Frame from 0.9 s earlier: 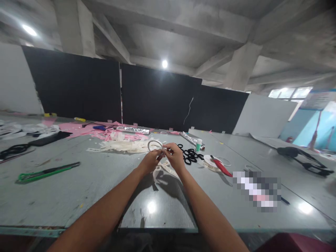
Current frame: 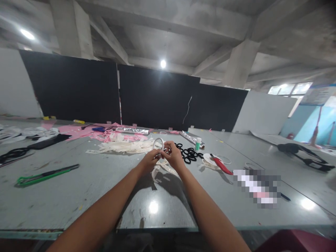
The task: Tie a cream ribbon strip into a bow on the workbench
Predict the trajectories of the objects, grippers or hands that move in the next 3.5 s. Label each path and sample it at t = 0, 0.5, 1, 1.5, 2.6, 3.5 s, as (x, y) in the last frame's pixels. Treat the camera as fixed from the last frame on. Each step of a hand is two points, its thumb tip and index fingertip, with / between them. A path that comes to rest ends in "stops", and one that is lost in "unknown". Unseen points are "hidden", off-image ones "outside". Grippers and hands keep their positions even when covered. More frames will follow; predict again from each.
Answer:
cream ribbon loop: (159, 144) (158, 144) (159, 147) (155, 145) (155, 144) (145, 151)
left hand: (161, 156)/(164, 157) (161, 157)/(164, 158) (161, 153)/(161, 158) (161, 152)/(161, 151) (161, 151)/(162, 150) (148, 155)/(148, 154)
right hand: (162, 152)/(164, 146) (161, 152)/(163, 146) (163, 151)/(164, 151) (163, 150)/(162, 151) (164, 149)/(163, 151) (170, 148)/(170, 144)

